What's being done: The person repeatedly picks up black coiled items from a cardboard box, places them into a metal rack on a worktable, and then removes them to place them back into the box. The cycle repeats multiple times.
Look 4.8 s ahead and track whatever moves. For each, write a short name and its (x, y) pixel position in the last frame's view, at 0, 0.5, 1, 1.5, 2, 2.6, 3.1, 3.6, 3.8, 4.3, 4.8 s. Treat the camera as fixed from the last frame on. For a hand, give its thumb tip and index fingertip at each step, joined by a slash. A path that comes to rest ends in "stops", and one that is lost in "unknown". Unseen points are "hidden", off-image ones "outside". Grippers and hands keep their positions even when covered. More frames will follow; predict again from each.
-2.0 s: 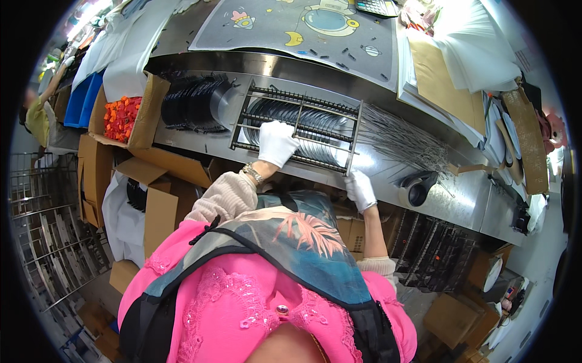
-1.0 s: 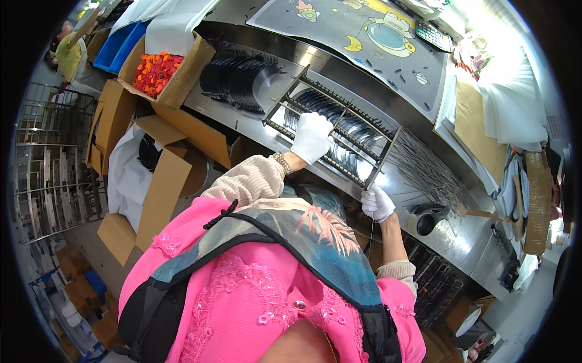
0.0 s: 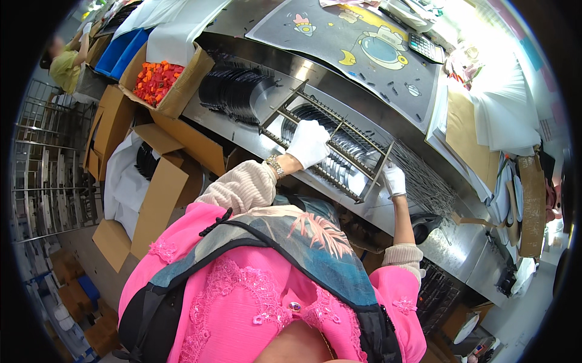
metal rack with notched bars: (328, 142) (340, 136) (333, 109) (324, 96) hidden hidden hidden hidden hidden hidden hidden
stack of black curved bands: (335, 151) (335, 151) (335, 151) (335, 151) (335, 151) (335, 151) (335, 151) (329, 150) (327, 149) (303, 128) (305, 129)
left hand: (325, 145)/(321, 143) (335, 152)/(331, 152) (323, 120)/(317, 118) (289, 84)/(289, 77) (191, 84)/(200, 82) (201, 133)/(208, 133) (294, 110)/(299, 102) (304, 105)/(303, 107) (315, 123)/(311, 125) (287, 138)/(286, 137) (288, 145)/(290, 133)
right hand: (378, 167)/(381, 171) (392, 167)/(393, 173) (455, 173)/(465, 179) (405, 80)/(378, 31) unknown

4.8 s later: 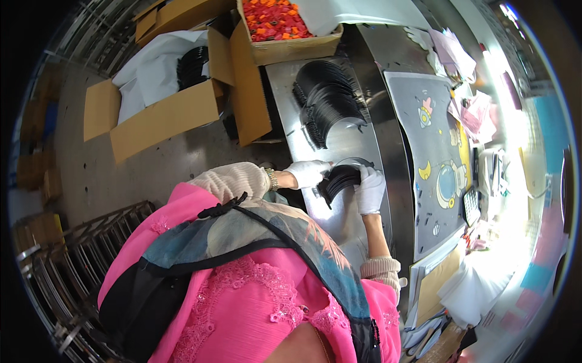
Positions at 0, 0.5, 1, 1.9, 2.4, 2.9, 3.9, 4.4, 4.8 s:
stack of black curved bands: (343, 177) (338, 165) (338, 131) (297, 141) (213, 84) (192, 52) (191, 55) (192, 57) (192, 49)
left hand: (319, 176)/(329, 167) (313, 182)/(316, 178) (278, 182)/(278, 181) (216, 105)/(217, 107) (215, 52)/(213, 53) (213, 56)/(214, 59) (195, 61)/(194, 55) (197, 67)/(194, 60) (196, 44)/(195, 37)
right hand: (358, 184)/(362, 164) (354, 164)/(353, 149) (349, 135)/(341, 111) (299, 160)/(300, 149) (211, 95)/(219, 94) (199, 47)/(199, 43) (196, 62)/(205, 51) (196, 60)/(204, 52) (212, 15)/(218, 11)

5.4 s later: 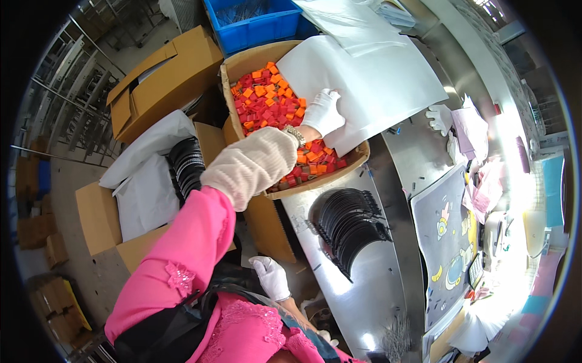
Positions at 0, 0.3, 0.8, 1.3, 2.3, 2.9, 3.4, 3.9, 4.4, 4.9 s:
white packing sheet: (359, 86) (366, 88) (377, 88) (355, 87) (141, 197) (158, 197) (148, 193) stops
left hand: (342, 110)/(335, 93) (334, 105)/(334, 100) (338, 77)/(334, 73) (232, 120)/(236, 111) (97, 212)/(92, 213) (151, 203)/(147, 191) (203, 219)/(205, 211) (337, 266)/(346, 253) (332, 262)/(345, 253) (335, 267)/(340, 247)
right hand: (255, 261)/(252, 261) (272, 262)/(268, 260) (295, 243)/(296, 234) (295, 96)/(296, 92) (176, 196)/(169, 175) (215, 248)/(213, 239) (367, 240)/(362, 216) (362, 241)/(360, 223) (353, 238)/(348, 222) (350, 237)/(347, 221)

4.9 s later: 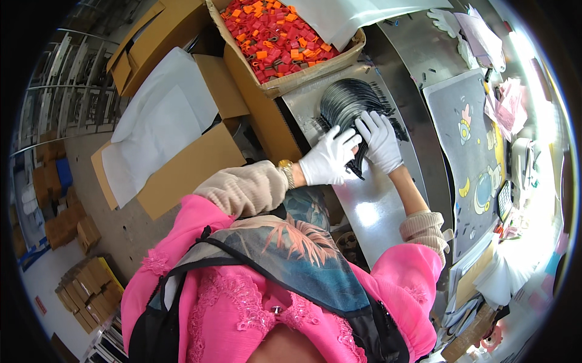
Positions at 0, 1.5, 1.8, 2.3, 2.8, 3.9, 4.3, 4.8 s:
stack of black curved bands: (355, 118) (353, 120) (350, 118) (352, 136) (349, 125) (352, 114) (349, 114) (343, 118)
left hand: (349, 170)/(353, 147) (349, 114)/(352, 85) (326, 96)/(323, 84) (323, 170)/(321, 134) (319, 141)/(328, 132) (335, 98)/(332, 86) (331, 103)/(337, 72) (298, 111)/(298, 106)
right hand: (364, 139)/(357, 119) (357, 140)/(358, 127) (352, 144)/(350, 123) (363, 167)/(357, 150) (357, 148)/(359, 117) (360, 137)/(358, 107) (353, 127)/(346, 93) (357, 121)/(368, 103)

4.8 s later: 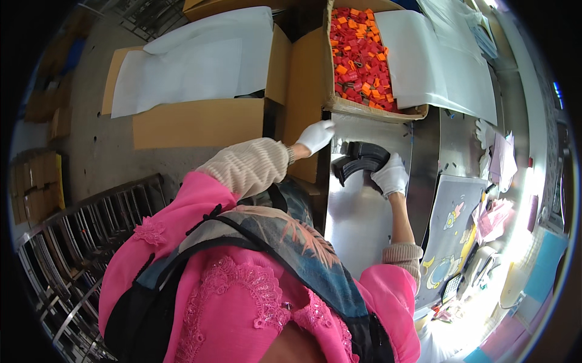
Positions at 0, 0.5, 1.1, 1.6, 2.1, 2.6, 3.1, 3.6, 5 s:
stack of black curved bands: (363, 159) (366, 155) (367, 159) (381, 156) (373, 165) (303, 103) (165, 69) (158, 90) (163, 88)
white packing sheet: (194, 67) (194, 67) (194, 67) (194, 67) (194, 67) (194, 67) (194, 67) (194, 67) (204, 73)
left hand: (333, 132)/(333, 127) (340, 161)/(339, 138) (335, 167)/(338, 147) (354, 167)/(362, 147) (338, 170)/(343, 162) (308, 122)/(294, 105) (133, 101)/(129, 103) (123, 112)/(128, 117) (160, 105)/(157, 105)
right hand: (374, 168)/(391, 159) (369, 173)/(402, 163) (355, 173)/(373, 167) (368, 171)/(403, 152) (371, 184)/(390, 178) (303, 138)/(305, 126) (174, 78)/(178, 69) (176, 89)/(178, 81) (177, 84)/(191, 72)

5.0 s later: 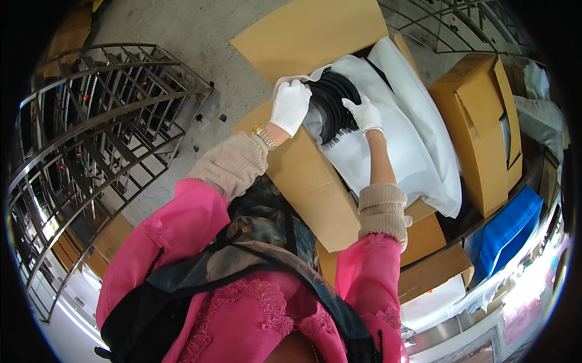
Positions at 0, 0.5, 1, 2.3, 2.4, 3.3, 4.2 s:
small stack of black curved bands: hidden hidden hidden (352, 306) (352, 310) (358, 95) (346, 105)
left hand: (303, 98)/(301, 91) (306, 96)/(299, 100) (348, 96)/(349, 89) (319, 200)/(319, 194) (311, 205)/(310, 199) (253, 171)/(255, 168) (223, 190)/(224, 186)
right hand: (342, 101)/(363, 97) (343, 102)/(357, 99) (310, 133)/(323, 137) (345, 296)/(352, 296) (344, 292)/(353, 286) (363, 87)/(373, 86) (313, 204)/(315, 193)

